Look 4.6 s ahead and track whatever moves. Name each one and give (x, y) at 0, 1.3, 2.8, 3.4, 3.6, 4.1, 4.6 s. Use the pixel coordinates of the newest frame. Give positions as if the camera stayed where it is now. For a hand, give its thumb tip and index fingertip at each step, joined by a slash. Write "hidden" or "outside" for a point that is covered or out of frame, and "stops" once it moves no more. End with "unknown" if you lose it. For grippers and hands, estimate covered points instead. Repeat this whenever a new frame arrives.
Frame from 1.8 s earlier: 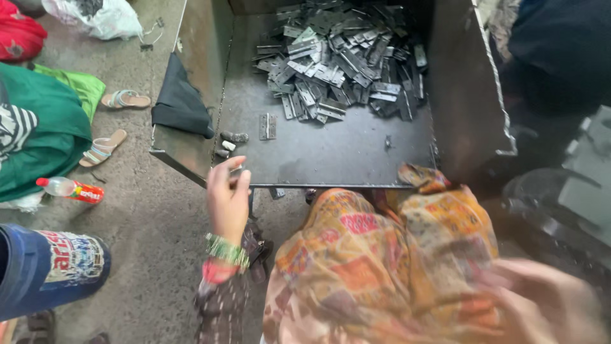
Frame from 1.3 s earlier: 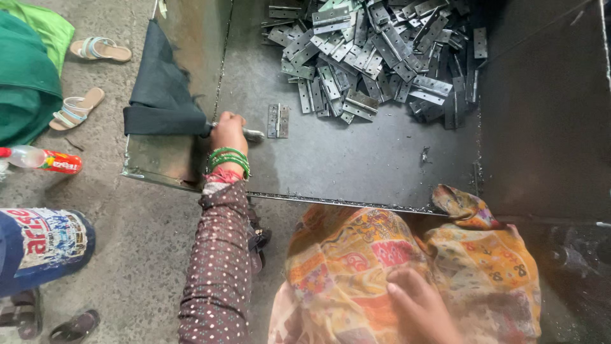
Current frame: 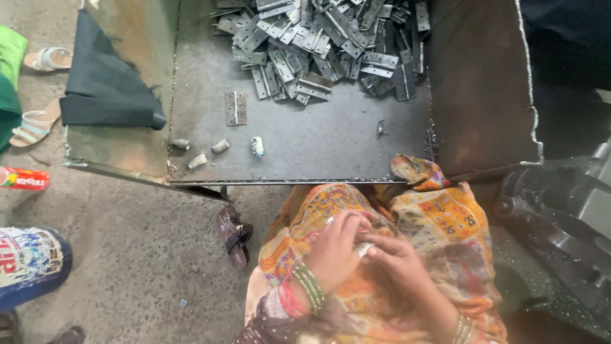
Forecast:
white finger guard with blue band: (257, 146) (375, 236) (341, 208) (356, 221) (367, 230) (195, 135) (296, 171)
grey cloth finger guard: (221, 146) (221, 146) (373, 226) hidden hidden hidden hidden
off-white finger guard: (198, 161) (198, 161) (198, 161) (198, 161) (198, 161) (249, 174) (310, 191)
left hand: (372, 247)/(365, 228) (370, 250)/(365, 232) (354, 236)/(344, 204) (366, 254)/(353, 210) (382, 265)/(368, 213) (208, 156)/(194, 132) (317, 207)/(302, 164)
right hand: (371, 250)/(358, 238) (382, 227)/(369, 222) (377, 243)/(379, 223) (380, 251)/(378, 232) (387, 250)/(383, 230) (391, 231)/(394, 203) (372, 236)/(369, 211)

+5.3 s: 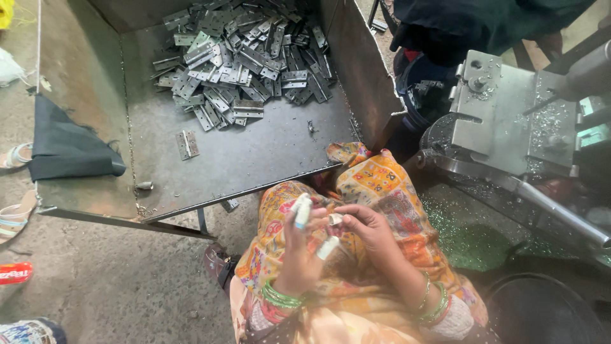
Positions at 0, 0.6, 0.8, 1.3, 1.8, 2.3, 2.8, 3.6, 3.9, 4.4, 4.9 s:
white finger guard with blue band: (303, 213) (301, 204) (220, 164) (160, 165) (225, 158) (294, 202) (294, 209) (316, 213) (286, 207) (311, 226) (327, 226)
dark grey finger guard: (144, 185) (144, 185) (144, 185) (190, 178) (239, 169) (352, 205) hidden hidden (337, 226) (332, 233) hidden
left hand: (331, 243)/(305, 203) (329, 231)/(306, 196) (232, 182)/(219, 165) (161, 178)/(163, 167) (246, 183)/(232, 158) (318, 233)/(306, 202) (310, 238)/(302, 206) (327, 236)/(317, 208) (302, 230)/(288, 208) (334, 253)/(312, 219) (346, 255)/(337, 218)
right hand: (345, 220)/(337, 213) (346, 224)/(337, 215) (365, 201)/(349, 201) (364, 206)/(350, 208) (339, 214)/(329, 208) (351, 213)/(345, 198) (337, 225)/(329, 224) (337, 223)/(327, 220) (336, 235)/(328, 206) (335, 233)/(328, 224) (334, 244)/(327, 230)

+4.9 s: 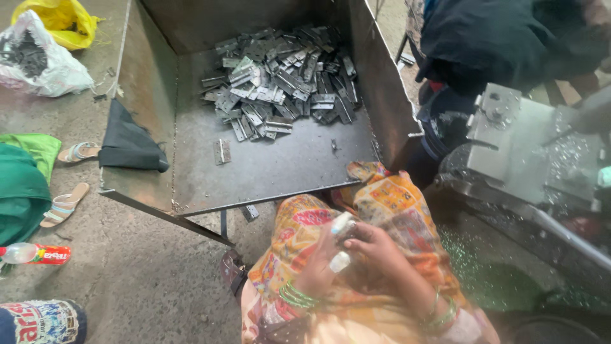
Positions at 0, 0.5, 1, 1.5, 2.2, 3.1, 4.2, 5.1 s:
left hand: (356, 252)/(349, 217) (265, 109)/(244, 97) (234, 72)/(216, 54) (314, 157)/(309, 138) (322, 95)/(313, 78) (337, 98)/(336, 81) (261, 177)/(255, 170) (268, 155)/(262, 150)
right hand: (346, 244)/(340, 232) (368, 208)/(360, 203) (366, 221)/(358, 220) (364, 232)/(356, 229) (359, 241)/(350, 240) (360, 235)/(349, 234) (338, 232)/(333, 229) (353, 269)/(346, 260)

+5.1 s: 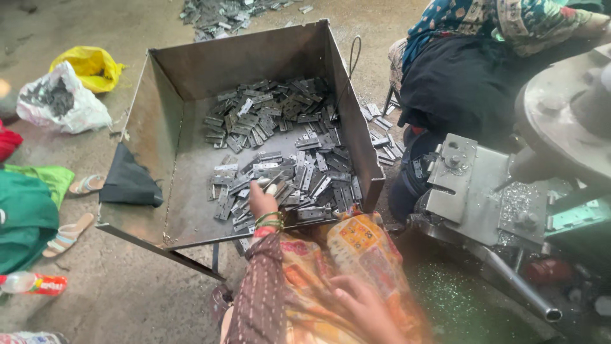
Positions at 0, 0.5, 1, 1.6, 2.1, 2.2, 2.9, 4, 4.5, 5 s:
steel drill press lever: (516, 282) (516, 282) (504, 276) (492, 308) (473, 328) (468, 324) (492, 315) (470, 328) (470, 322) (480, 307)
small stack of steel hinges: (271, 182) (344, 222) (486, 236) (493, 208) (498, 190) (496, 191) (501, 228) (492, 201) (494, 190) (500, 177)
left hand: (270, 185)/(264, 180) (339, 229)/(343, 214) (490, 243)/(489, 220) (495, 225)/(487, 212) (488, 206)/(486, 202) (488, 206)/(487, 201) (488, 254)/(491, 226) (485, 221)/(481, 214) (489, 212)/(484, 204) (484, 207)/(484, 201)
right hand: (338, 293)/(333, 284) (423, 303)/(424, 290) (502, 287)/(517, 300) (484, 324)/(500, 330) (478, 331)/(489, 332) (470, 332)/(481, 331) (481, 326)/(501, 330) (461, 335)/(471, 319) (470, 326)/(471, 329) (468, 330)/(478, 328)

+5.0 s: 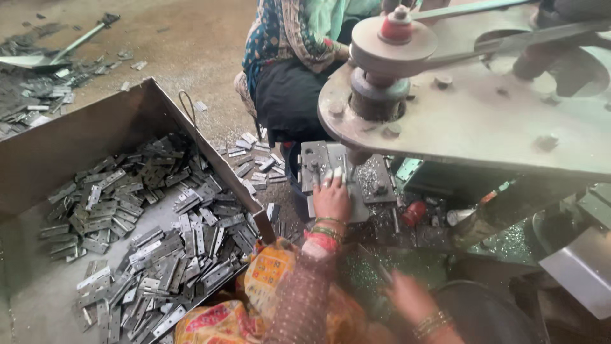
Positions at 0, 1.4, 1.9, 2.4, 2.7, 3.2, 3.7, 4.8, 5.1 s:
steel drill press lever: (384, 274) (386, 281) (386, 296) (382, 292) (383, 295) (383, 278) (383, 274) stops
small stack of steel hinges: (345, 170) (359, 225) (348, 189) (344, 183) (342, 177) (355, 218) (353, 201) (343, 171) hidden
left hand: (345, 198)/(343, 193) (359, 234)/(353, 211) (353, 208)/(345, 207) (351, 203)/(344, 195) (349, 197)/(344, 194) (350, 237)/(348, 222) (356, 220)/(349, 203) (346, 195)/(344, 190) (348, 201)/(344, 190)

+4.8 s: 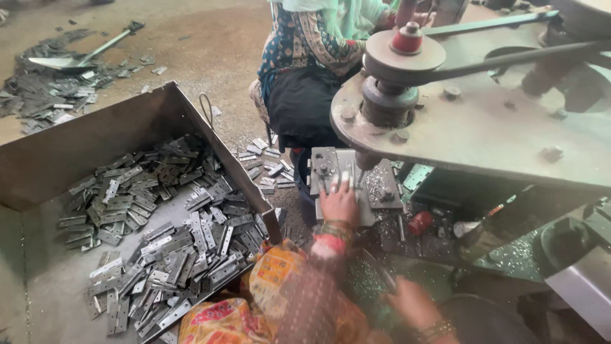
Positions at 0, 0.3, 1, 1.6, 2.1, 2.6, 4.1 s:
steel drill press lever: (386, 277) (387, 278) (392, 279) (389, 284) (391, 284) (386, 284) (387, 295)
small stack of steel hinges: hidden hidden (210, 230) (305, 198) (363, 216) (359, 211) (353, 195)
left hand: (353, 198)/(351, 193) (354, 204)/(351, 193) (238, 241)/(219, 234) (311, 216)/(302, 203) (371, 230)/(360, 212) (365, 226)/(357, 218) (355, 210)/(352, 204)
right hand: (386, 303)/(394, 290) (381, 301)/(392, 291) (391, 301)/(405, 299) (385, 302)/(402, 299) (386, 302)/(399, 296) (386, 301)/(398, 292) (384, 309)/(396, 305)

